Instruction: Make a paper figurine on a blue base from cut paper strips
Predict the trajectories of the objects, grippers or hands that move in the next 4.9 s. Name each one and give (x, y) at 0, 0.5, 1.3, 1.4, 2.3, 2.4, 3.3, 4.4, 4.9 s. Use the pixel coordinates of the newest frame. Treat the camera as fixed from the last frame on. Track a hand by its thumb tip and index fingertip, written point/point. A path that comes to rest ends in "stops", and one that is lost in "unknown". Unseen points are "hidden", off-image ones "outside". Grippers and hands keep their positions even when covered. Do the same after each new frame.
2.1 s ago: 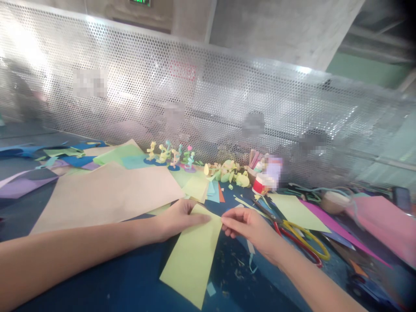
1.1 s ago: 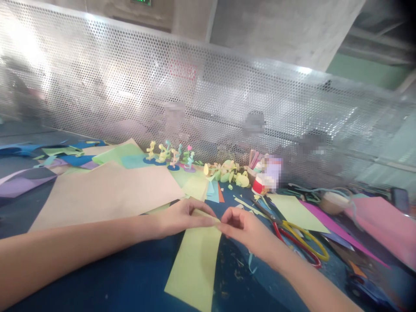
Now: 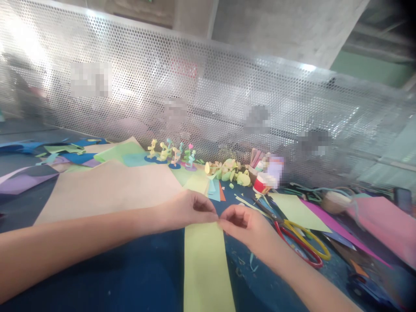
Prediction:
wide pale yellow paper strip: (207, 268) (211, 266) (219, 263) (221, 263) (220, 262) (223, 263) (221, 260) (221, 251) (221, 250)
left hand: (218, 218)/(216, 221) (218, 218)/(216, 220) (217, 217)/(216, 218) (217, 217)/(215, 219) (215, 220)/(214, 220) (215, 218)/(214, 219) (212, 214)/(213, 216) (211, 211)/(213, 211) (212, 211)/(213, 211)
right hand: (217, 223)/(222, 225) (218, 221)/(219, 223) (219, 219)/(220, 222) (219, 220)/(219, 222) (218, 219)/(217, 222) (218, 220)/(217, 221) (220, 216)/(219, 220) (221, 214)/(221, 218) (221, 212)/(221, 218)

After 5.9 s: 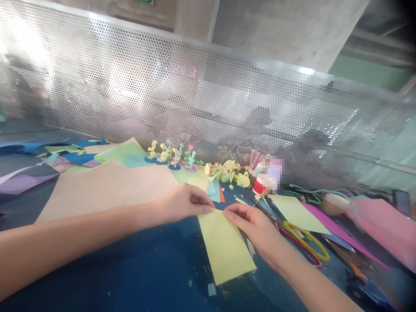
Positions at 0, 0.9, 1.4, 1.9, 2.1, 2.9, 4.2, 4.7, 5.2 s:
wide pale yellow paper strip: (224, 245) (228, 245) (225, 247) (220, 248) (223, 246) (226, 235) (215, 236) (213, 232) (210, 237)
left hand: (213, 210)/(214, 210) (212, 210)/(213, 208) (213, 215)/(213, 213) (211, 218)/(211, 218) (212, 216)/(213, 214) (211, 209)/(213, 207) (207, 211)/(207, 206) (207, 208)/(207, 204) (207, 207)/(207, 209)

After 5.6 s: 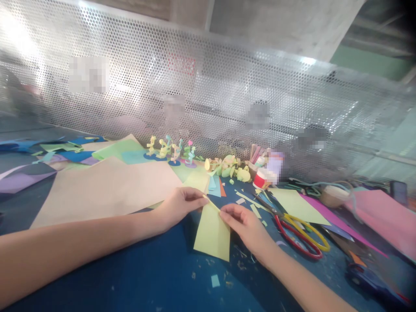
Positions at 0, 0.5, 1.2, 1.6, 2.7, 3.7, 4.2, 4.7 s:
wide pale yellow paper strip: (213, 231) (215, 233) (212, 257) (222, 261) (228, 262) (234, 263) (234, 260) (234, 255)
left hand: (208, 200)/(209, 203) (210, 201)/(211, 202) (215, 210)/(216, 212) (216, 213)/(216, 215) (214, 213)/(214, 212) (216, 215)/(216, 216) (214, 214)/(215, 215) (212, 215)/(213, 215)

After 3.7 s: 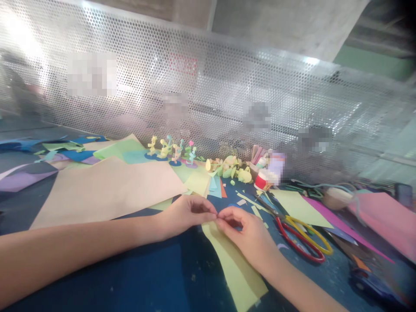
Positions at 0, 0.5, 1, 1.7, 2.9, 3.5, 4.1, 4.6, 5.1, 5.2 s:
wide pale yellow paper strip: (235, 265) (235, 262) (235, 258) (235, 256) (232, 250) (233, 246) (235, 242) stops
left hand: (217, 217)/(217, 218) (215, 216)/(216, 216) (213, 216)/(214, 216) (214, 215)/(215, 216) (213, 214)/(213, 212) (213, 213)/(213, 212) (213, 206)/(214, 208) (213, 210)/(214, 211) (213, 214)/(213, 211) (212, 215)/(213, 211)
right hand: (219, 220)/(217, 221) (218, 220)/(218, 222) (218, 220)/(217, 224) (220, 219)/(218, 221) (221, 217)/(219, 217) (222, 216)/(221, 215) (225, 213)/(224, 212) stops

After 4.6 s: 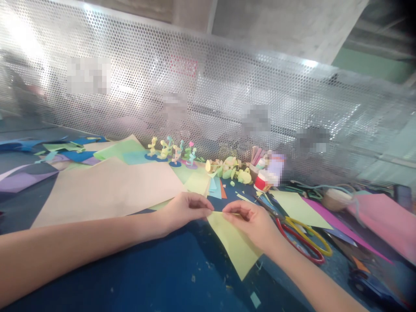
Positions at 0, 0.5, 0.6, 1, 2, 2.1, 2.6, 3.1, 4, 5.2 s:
wide pale yellow paper strip: (237, 244) (236, 244) (235, 244) (235, 247) (231, 242) (229, 241) (230, 238) (227, 240) stops

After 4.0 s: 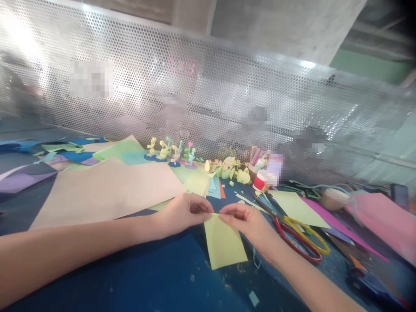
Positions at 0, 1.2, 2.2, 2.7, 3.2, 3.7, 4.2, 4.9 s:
wide pale yellow paper strip: (224, 241) (223, 238) (223, 236) (217, 239) (216, 241) (215, 237) (213, 237) (212, 238)
right hand: (221, 215)/(220, 215) (222, 216)/(222, 215) (222, 217)/(223, 216) (219, 221)/(218, 218) (217, 220)/(214, 220) stops

